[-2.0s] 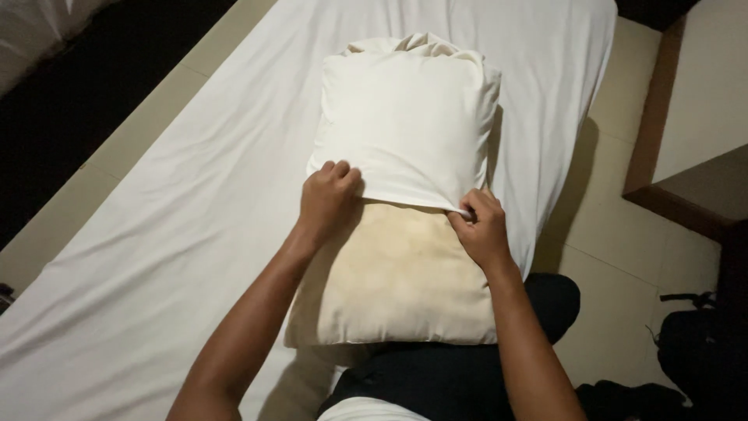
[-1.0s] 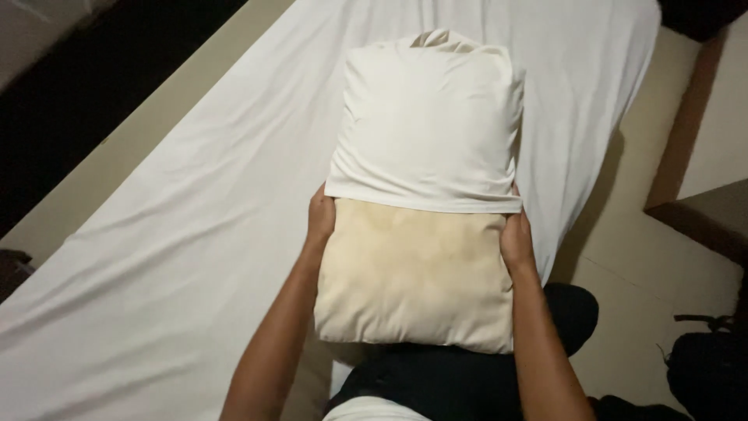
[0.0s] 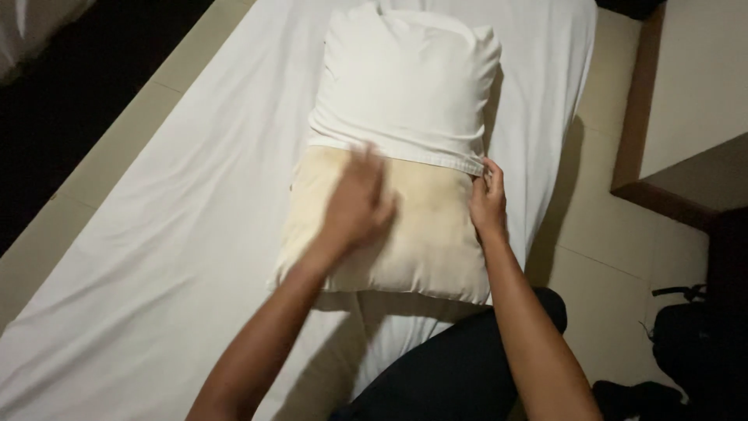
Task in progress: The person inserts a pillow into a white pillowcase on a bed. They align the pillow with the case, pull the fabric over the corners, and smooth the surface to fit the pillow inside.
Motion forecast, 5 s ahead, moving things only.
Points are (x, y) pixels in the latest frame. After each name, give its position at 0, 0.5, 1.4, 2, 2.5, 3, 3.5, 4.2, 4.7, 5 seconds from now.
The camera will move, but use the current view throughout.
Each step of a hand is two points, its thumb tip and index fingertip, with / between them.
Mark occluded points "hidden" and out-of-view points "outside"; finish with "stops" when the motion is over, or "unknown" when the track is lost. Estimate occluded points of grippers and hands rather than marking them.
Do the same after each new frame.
cream pillow: (403, 216) (363, 206) (360, 194) (374, 219) (386, 240) (361, 223) (376, 236) (410, 224) (378, 228) (392, 221)
white pillowcase: (404, 88) (394, 81) (423, 88) (408, 92) (390, 101) (382, 97) (397, 104) (372, 102) (380, 97) (380, 97)
left hand: (392, 195)/(381, 155) (448, 242)/(467, 210) (442, 226)/(431, 176) (404, 220)/(379, 172) (401, 231)/(388, 198) (325, 195)/(316, 183) (350, 212)/(340, 179) (346, 221)/(344, 218) (345, 217)/(325, 186) (339, 200)/(287, 170)
right hand: (476, 181)/(483, 158) (473, 182)/(474, 189) (480, 191)/(491, 175) (383, 151)/(380, 131) (364, 193)/(357, 181) (364, 176)/(359, 148) (331, 162)/(326, 145) (312, 195)/(314, 196) (366, 211)/(361, 191) (446, 188)/(468, 160)

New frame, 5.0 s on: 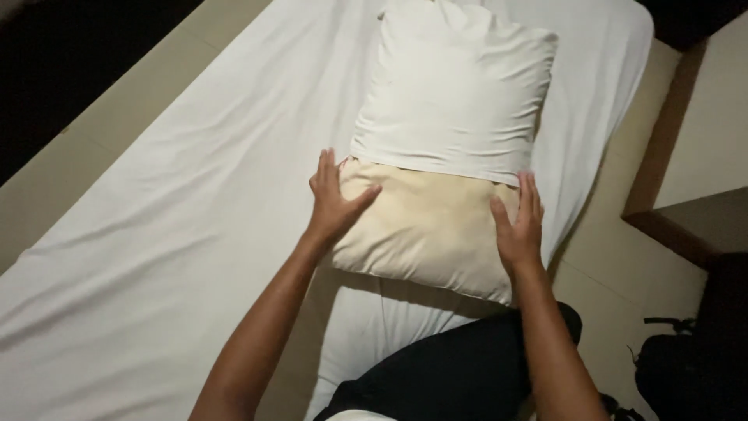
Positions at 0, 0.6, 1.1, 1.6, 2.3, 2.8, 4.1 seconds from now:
cream pillow: (430, 222) (440, 225) (456, 212) (521, 207) (490, 182) (448, 199) (413, 199)
white pillowcase: (456, 91) (474, 96) (493, 82) (560, 45) (511, 16) (495, 37) (415, 50)
left hand: (383, 192)/(333, 153) (396, 183)/(343, 154) (400, 174)/(386, 152) (439, 193)/(436, 174) (466, 108)/(479, 68) (425, 134)/(439, 121) (400, 121)/(404, 108)
right hand: (493, 198)/(519, 173) (509, 207)/(536, 205) (510, 191)/(527, 184) (531, 164)/(569, 127) (511, 171)/(528, 136) (446, 163)/(456, 131) (375, 191)/(406, 153)

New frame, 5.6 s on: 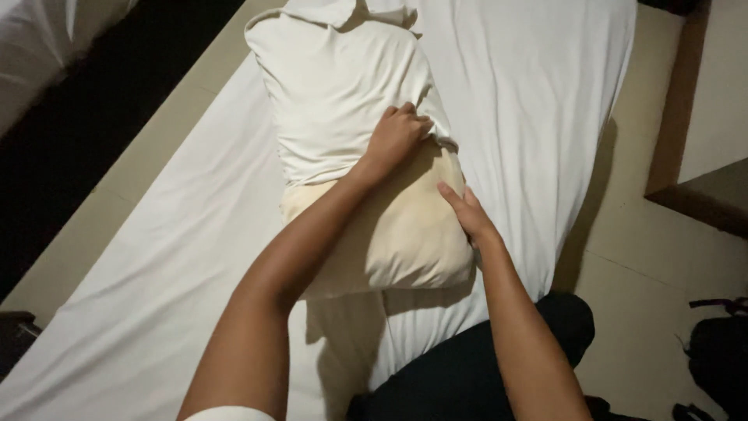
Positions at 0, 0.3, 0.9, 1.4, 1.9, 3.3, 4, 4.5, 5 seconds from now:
cream pillow: (397, 222) (400, 224) (395, 242) (395, 242) (395, 242) (395, 242) (395, 242) (390, 229) (390, 240)
white pillowcase: (345, 94) (348, 94) (354, 105) (354, 113) (356, 119) (373, 114) (376, 103) (370, 105) (362, 115)
left hand: (426, 136)/(426, 135) (444, 146)/(446, 147) (442, 186)/(458, 176) (439, 201)/(454, 189) (435, 205)/(449, 197) (354, 178)/(361, 158) (318, 193)/(319, 166) (333, 205)/(319, 178) (320, 184)/(313, 176)
right hand: (435, 184)/(452, 182) (427, 193)/(437, 195) (462, 186)/(472, 171) (465, 189)/(468, 182) (466, 220)/(461, 214) (447, 209)/(439, 194) (438, 182)/(434, 169) (454, 183)/(457, 176) (447, 174)/(456, 161)

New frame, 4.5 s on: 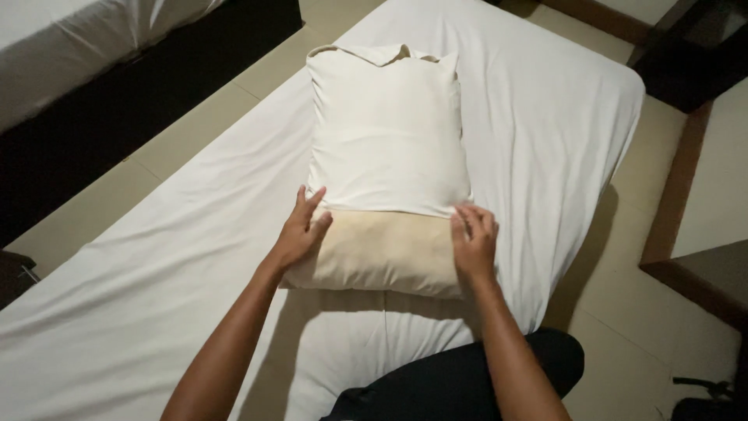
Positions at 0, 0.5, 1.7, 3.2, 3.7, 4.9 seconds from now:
cream pillow: (383, 248) (381, 260) (433, 212) (433, 214) (458, 220) (421, 226)
white pillowcase: (386, 131) (377, 138) (476, 115) (508, 135) (515, 129) (508, 136)
left hand: (334, 216)/(325, 189) (325, 195)/(320, 187) (489, 300)/(519, 249) (486, 287)/(510, 249) (445, 232)/(450, 199) (448, 241)/(447, 221)
right hand: (452, 217)/(455, 211) (447, 208)/(458, 198) (519, 236)/(541, 222) (515, 256)/(523, 259) (513, 216)/(524, 191) (431, 198)/(428, 186)

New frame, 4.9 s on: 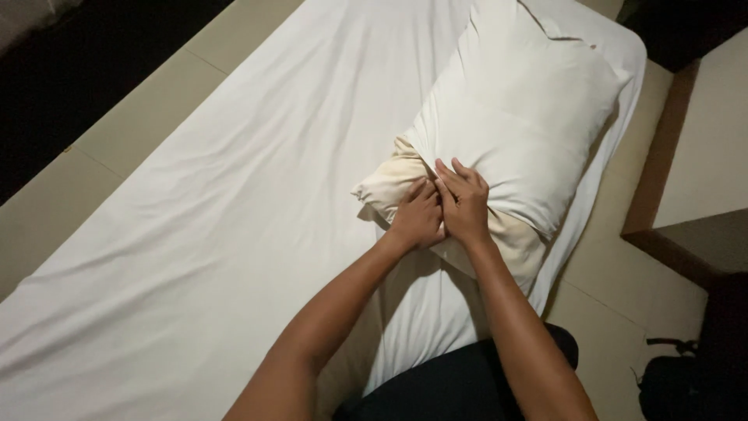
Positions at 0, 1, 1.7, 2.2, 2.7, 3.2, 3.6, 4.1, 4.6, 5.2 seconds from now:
cream pillow: (421, 210) (439, 223) (487, 236) (442, 214) (444, 210) (438, 204) (436, 200) (438, 203) (430, 196) (461, 213)
white pillowcase: (520, 117) (518, 118) (510, 121) (518, 118) (504, 107) (508, 111) (502, 105) (501, 110) (501, 105) (515, 107)
left hand: (445, 224)/(443, 203) (420, 176)/(425, 172) (410, 184)/(394, 180) (499, 255)/(525, 210) (502, 272)/(530, 241) (498, 254)/(509, 236) (483, 259)/(520, 227) (475, 266)/(515, 239) (477, 246)/(512, 210) (476, 236)/(477, 189)
right hand: (433, 181)/(431, 168) (421, 155)/(419, 147) (417, 200)/(414, 184) (545, 228)/(571, 197) (546, 235)/(541, 234) (536, 246)/(534, 247) (534, 238)/(539, 231) (533, 234)/(536, 218) (529, 239)/(523, 242) (534, 216)/(554, 192)

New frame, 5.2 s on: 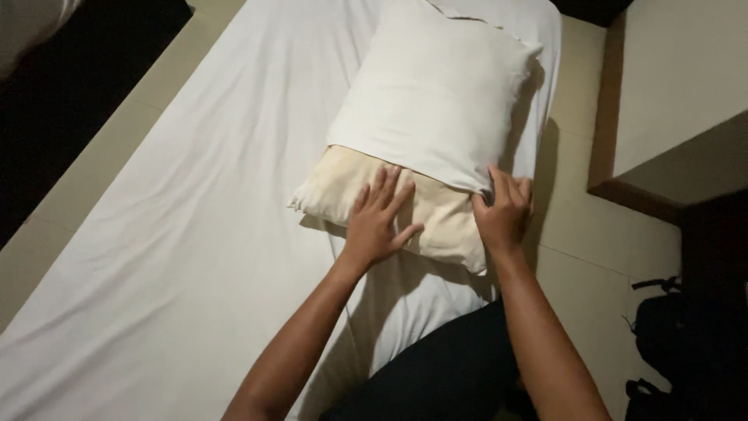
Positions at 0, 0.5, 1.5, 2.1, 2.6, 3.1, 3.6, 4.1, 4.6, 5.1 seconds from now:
cream pillow: (403, 208) (381, 204) (406, 229) (458, 223) (467, 209) (445, 185) (435, 176) (398, 181) (364, 183) (363, 189)
white pillowcase: (432, 94) (430, 99) (439, 111) (471, 87) (457, 76) (452, 44) (445, 37) (406, 61) (350, 68) (299, 87)
left hand: (423, 226)/(412, 181) (426, 242)/(414, 189) (364, 138)/(342, 138) (383, 157)/(385, 161) (420, 146)/(404, 107) (448, 121)/(464, 78) (465, 125)/(472, 107) (383, 150)/(399, 121) (300, 167)/(302, 149) (288, 219)/(282, 197)
right hand: (478, 194)/(488, 167) (405, 169)/(412, 178) (481, 173)/(508, 181) (519, 133)/(526, 126) (475, 136)/(511, 70) (470, 151)/(487, 107) (394, 217)/(457, 162) (374, 202)/(399, 155) (394, 240)/(408, 173) (394, 239)/(377, 169)

